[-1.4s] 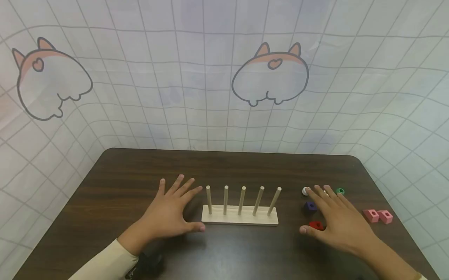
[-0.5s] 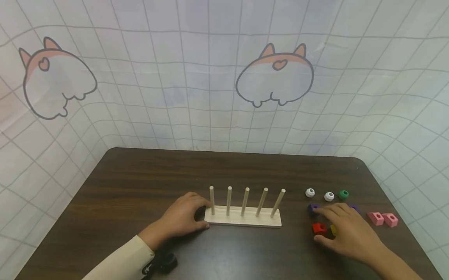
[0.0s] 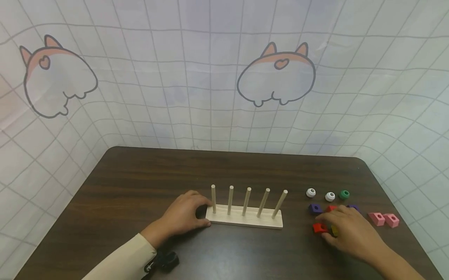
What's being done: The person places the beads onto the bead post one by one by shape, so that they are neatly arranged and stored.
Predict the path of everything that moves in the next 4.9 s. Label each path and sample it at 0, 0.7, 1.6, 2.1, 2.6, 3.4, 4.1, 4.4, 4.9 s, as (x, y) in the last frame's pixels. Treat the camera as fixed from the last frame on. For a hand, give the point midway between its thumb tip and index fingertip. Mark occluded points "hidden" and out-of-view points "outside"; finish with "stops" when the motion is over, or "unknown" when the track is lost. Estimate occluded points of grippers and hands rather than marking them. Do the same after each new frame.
red block bead: (320, 228) (311, 213) (301, 188) (295, 183) (283, 183) (265, 182) (250, 182) (243, 183) (233, 183)
right hand: (314, 224) (307, 213) (299, 187) (293, 183) (281, 182) (264, 181) (250, 181) (243, 181) (234, 181)

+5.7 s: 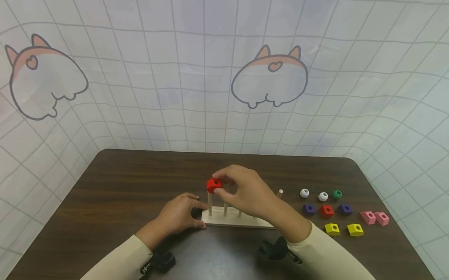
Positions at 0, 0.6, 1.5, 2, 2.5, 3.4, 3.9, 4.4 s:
red block bead: (214, 185) (209, 186) (209, 193) (210, 202) (211, 210) stops
right hand: (214, 184) (209, 185) (212, 183) (221, 187) (218, 195) (230, 214) (264, 222) (299, 217)

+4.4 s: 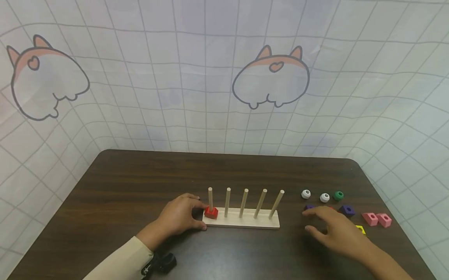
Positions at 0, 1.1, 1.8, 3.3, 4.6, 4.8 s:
yellow block bead: hidden (333, 230) (320, 221) (281, 184) (239, 184) (233, 183)
right hand: (301, 219) (323, 229) (313, 219) (278, 183) (237, 183) (232, 183)

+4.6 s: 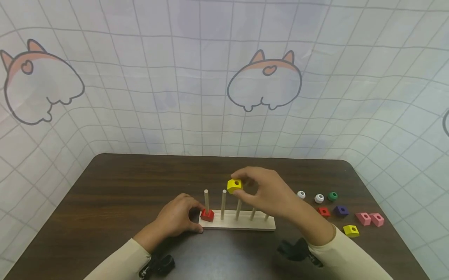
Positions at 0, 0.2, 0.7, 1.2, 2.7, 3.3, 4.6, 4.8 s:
yellow block bead: (234, 186) (229, 185) (213, 185) (207, 187) (207, 208) stops
right hand: (232, 185) (227, 185) (213, 185) (206, 186) (215, 192) (218, 205) (283, 225) (294, 222)

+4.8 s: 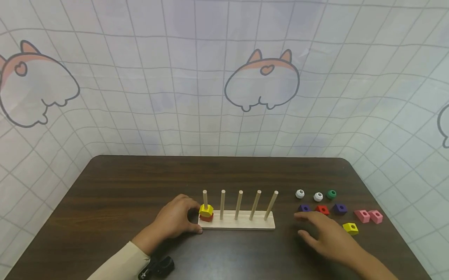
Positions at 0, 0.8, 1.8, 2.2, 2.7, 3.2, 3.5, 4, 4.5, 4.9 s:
yellow block bead: (351, 229) (351, 229) (347, 229) (331, 227) (305, 221) (294, 205) (291, 194) (281, 184) (266, 182) (251, 183)
right hand: (293, 221) (331, 222) (338, 226) (322, 223) (299, 216) (289, 202) (287, 191) (277, 183) (262, 182) (248, 182)

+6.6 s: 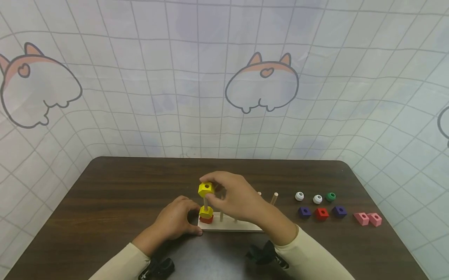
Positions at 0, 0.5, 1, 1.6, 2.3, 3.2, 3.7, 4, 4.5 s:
yellow block bead: (206, 189) (205, 192) (205, 196) (205, 206) stops
right hand: (205, 187) (202, 188) (210, 183) (215, 190) (220, 210) (266, 227) (296, 210) (300, 209) (300, 210)

